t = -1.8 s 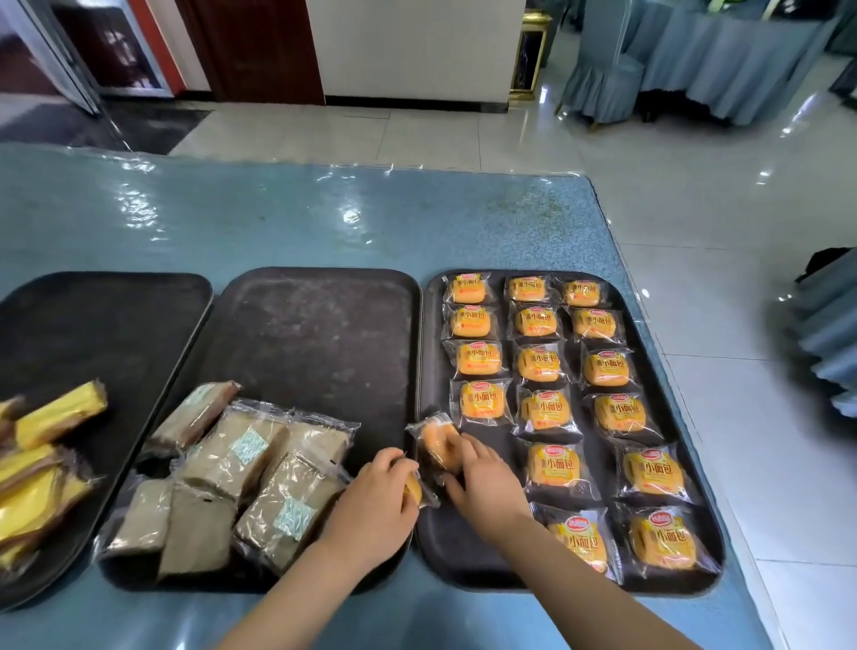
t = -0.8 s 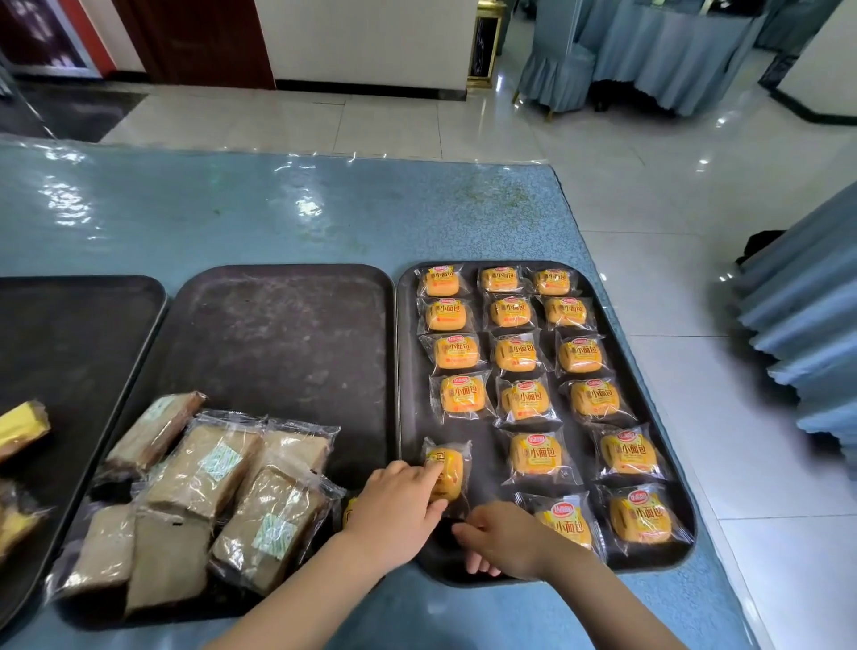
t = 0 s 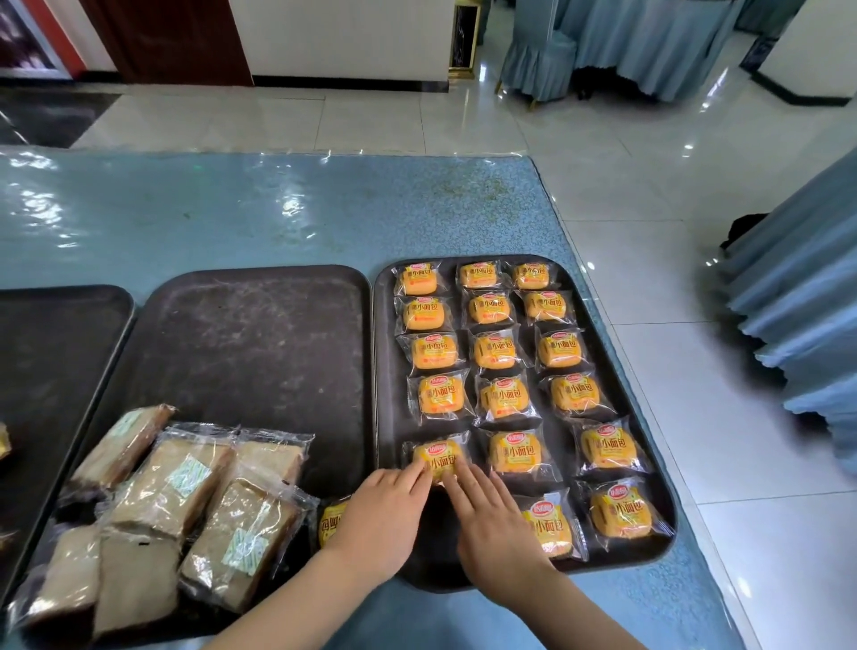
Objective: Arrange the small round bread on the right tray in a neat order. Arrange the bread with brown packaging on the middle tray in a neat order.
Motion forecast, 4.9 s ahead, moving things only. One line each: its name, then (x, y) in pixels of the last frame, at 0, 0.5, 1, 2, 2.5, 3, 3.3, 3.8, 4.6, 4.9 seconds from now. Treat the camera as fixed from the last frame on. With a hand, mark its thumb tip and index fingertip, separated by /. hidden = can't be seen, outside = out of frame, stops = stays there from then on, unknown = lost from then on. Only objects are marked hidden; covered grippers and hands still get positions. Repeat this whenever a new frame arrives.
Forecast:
small round bread in clear wrapper: (335, 521) (335, 521) (360, 523) (449, 534) (452, 529) (444, 522) (435, 525) (446, 545) (453, 517) (453, 523)
left hand: (418, 500)/(436, 456) (400, 503)/(422, 452) (347, 560)/(356, 527) (408, 529)/(428, 490) (452, 532)/(443, 476) (448, 544)/(441, 523) (469, 568)/(481, 566) (432, 563)/(454, 516) (430, 642)/(447, 540) (428, 623)/(448, 551)
right hand: (467, 550)/(454, 485) (457, 534)/(450, 485) (373, 539)/(377, 520) (483, 517)/(495, 523) (474, 559)/(466, 515) (458, 507)/(451, 479) (450, 506)/(419, 481) (476, 604)/(452, 552) (499, 584)/(463, 532) (509, 589)/(472, 542)

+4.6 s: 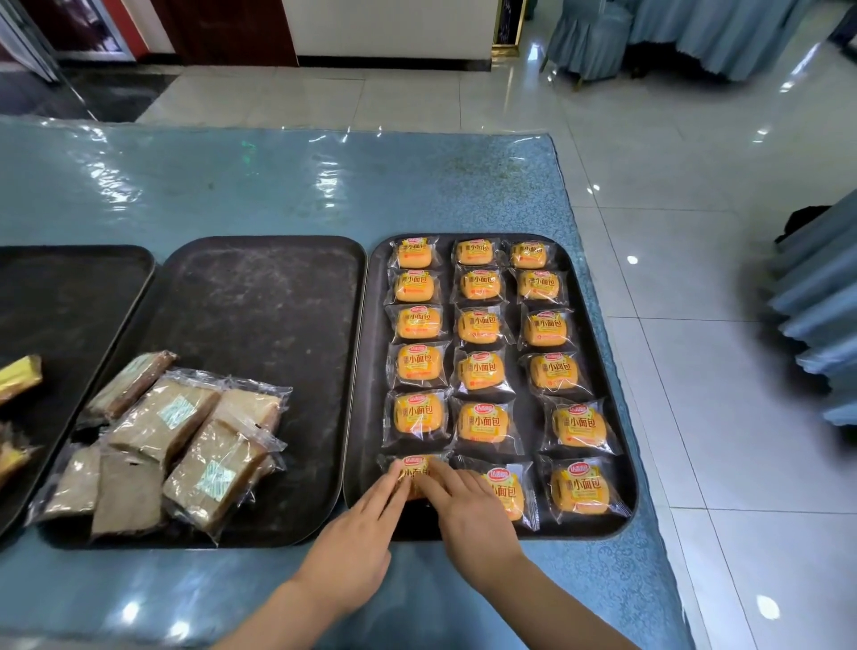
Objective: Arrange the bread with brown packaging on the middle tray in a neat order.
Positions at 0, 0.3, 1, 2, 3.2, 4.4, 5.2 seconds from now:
small round bread in clear wrapper: (416, 477) (416, 483) (511, 499) stops
wrapped brown bread slice: (216, 472) (216, 472) (216, 472) (232, 480) (170, 369) (220, 265) (215, 265)
left hand: (374, 582)/(403, 495) (372, 563)/(403, 505) (446, 456)/(436, 413) (220, 423)/(248, 397) (113, 369)/(139, 375) (194, 264)/(197, 253) (162, 337)/(179, 318)
right hand: (447, 540)/(418, 489) (457, 547)/(426, 500) (474, 448)/(479, 412) (282, 447)/(292, 414) (129, 373)/(133, 356) (223, 282)/(239, 259) (227, 366)/(244, 334)

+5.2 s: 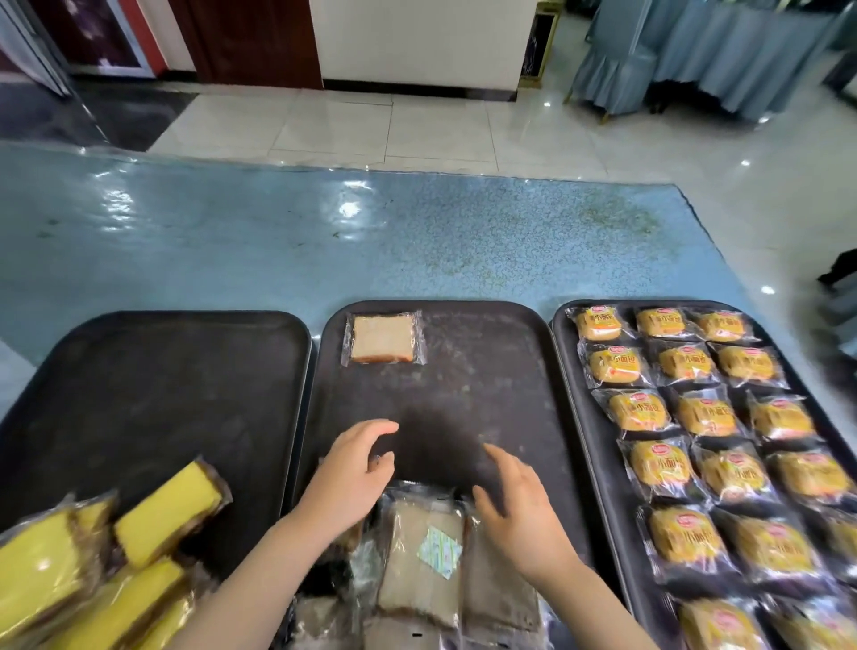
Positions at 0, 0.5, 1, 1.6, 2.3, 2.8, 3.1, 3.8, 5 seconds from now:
wrapped brown bread slice: (499, 576) (497, 558) (508, 475) (503, 431) (493, 337) stops
wrapped brown bread slice: (423, 559) (423, 559) (437, 555) (438, 553) (438, 553) (438, 553) (449, 540) (442, 524) (393, 396)
left hand: (389, 450)/(401, 422) (442, 569)/(458, 517) (450, 571)/(459, 525) (415, 446)/(420, 414) (410, 445)/(412, 406) (397, 434)/(405, 408) (410, 479)/(429, 459) (417, 540)/(425, 498) (378, 415)/(368, 380)
right hand: (476, 488)/(481, 442) outside/(490, 579) (499, 519)/(522, 476) (501, 469)/(501, 431) (476, 358)/(484, 340) (477, 404)/(489, 377) (476, 523)/(473, 486) (469, 574)/(468, 542) (420, 413)/(417, 400)

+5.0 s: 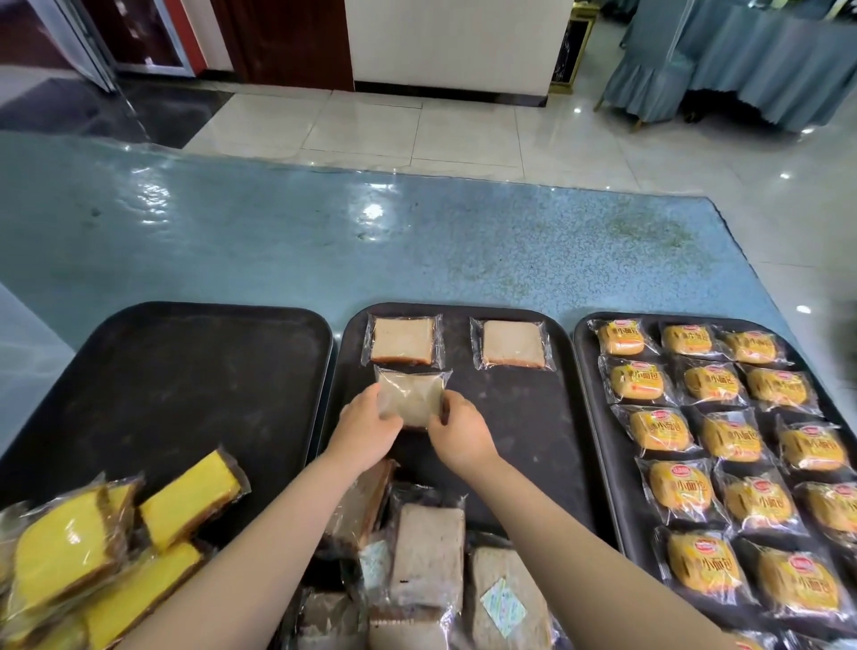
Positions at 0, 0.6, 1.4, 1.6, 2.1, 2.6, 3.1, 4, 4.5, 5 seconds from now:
wrapped brown bread slice: (509, 600) (509, 600) (501, 589) (501, 587) (552, 531) (558, 523) (526, 434) (517, 403) stops
wrapped brown bread slice: outside outside outside outside outside outside outside outside outside (537, 554)
left hand: (394, 417)/(386, 382) (381, 420)/(370, 380) (440, 598)/(452, 553) (444, 616)/(455, 554) (445, 600)/(455, 556) (458, 545)/(461, 503) (459, 521)/(463, 473) (448, 542)/(455, 490) (452, 584)/(458, 532) (450, 580)/(460, 533)
right hand: (436, 417)/(433, 404) (438, 429)/(441, 394) outside/(505, 592) outside/(509, 580) (592, 539)/(573, 557) (554, 580)/(562, 533) (529, 474)/(521, 443) (514, 550)/(501, 508) outside/(488, 623) (500, 571)/(526, 515)

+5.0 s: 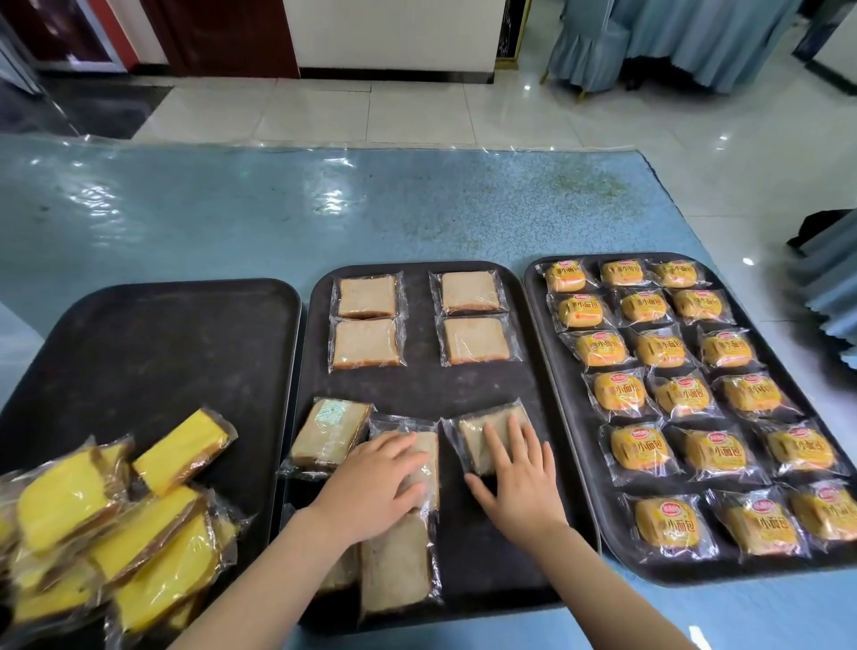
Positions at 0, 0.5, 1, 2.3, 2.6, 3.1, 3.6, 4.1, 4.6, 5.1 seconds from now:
wrapped brown bread slice: (493, 438) (490, 387) stops
wrapped brown bread slice: (411, 468) (411, 468) (409, 465) (483, 515) (486, 514) (513, 478) (510, 453) (507, 454) stops
left hand: (425, 479)/(432, 445) (424, 478)/(430, 446) (416, 481)/(420, 447) (398, 505)/(412, 482) (399, 507)/(411, 485) (398, 506)/(412, 481) (397, 505)/(410, 485) (398, 502)/(409, 482) (398, 500)/(409, 480) (397, 494)/(408, 487)
right hand: (469, 473)/(491, 429) (463, 416)/(486, 379) (446, 470)/(451, 442) (489, 550)/(489, 514) (491, 578)/(463, 515) (487, 533)/(498, 491) (468, 493)/(492, 459) (489, 442)/(497, 416) (483, 429)/(481, 396) (485, 451)/(480, 419)

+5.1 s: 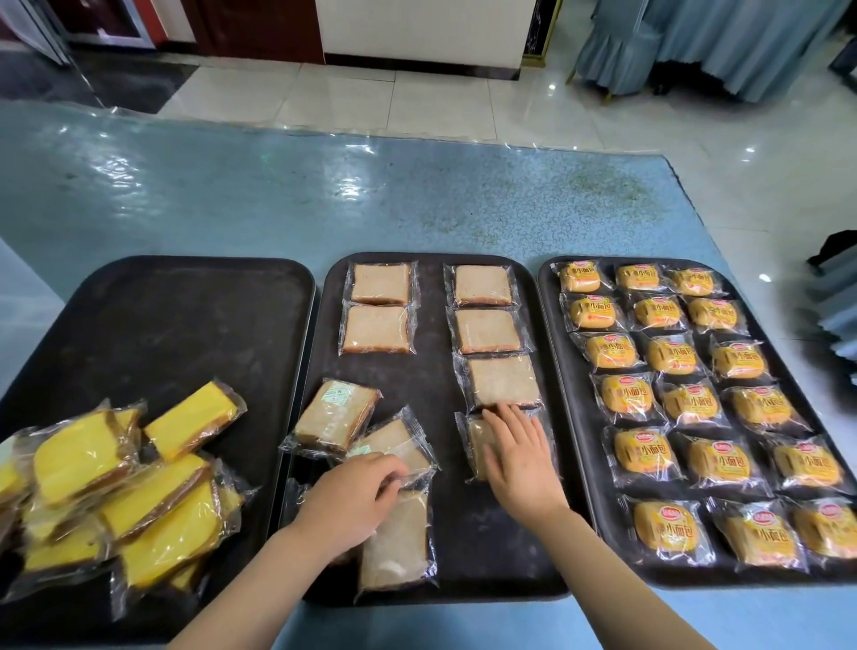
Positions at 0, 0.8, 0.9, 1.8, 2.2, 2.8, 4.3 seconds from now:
wrapped brown bread slice: (395, 541) (468, 522) (475, 528) (509, 530) (527, 531) stops
wrapped brown bread slice: (336, 414) (336, 414) (336, 414) (336, 414) (336, 414) (339, 411) (346, 503)
wrapped brown bread slice: (392, 452) (392, 452) (392, 452) (392, 452) (391, 459) (385, 457) (387, 405)
left hand: (399, 477)/(411, 471) (422, 490)/(428, 490) (431, 505)/(431, 480) (490, 521)/(469, 471) (382, 475)/(380, 450) (317, 470)/(344, 426) (316, 490)/(323, 444)
right hand: (489, 442)/(485, 411) (512, 526)/(512, 505) (520, 531)/(511, 513) (548, 537)/(535, 510) (448, 507)/(436, 476) (419, 506)/(402, 473) (405, 437)/(389, 407)

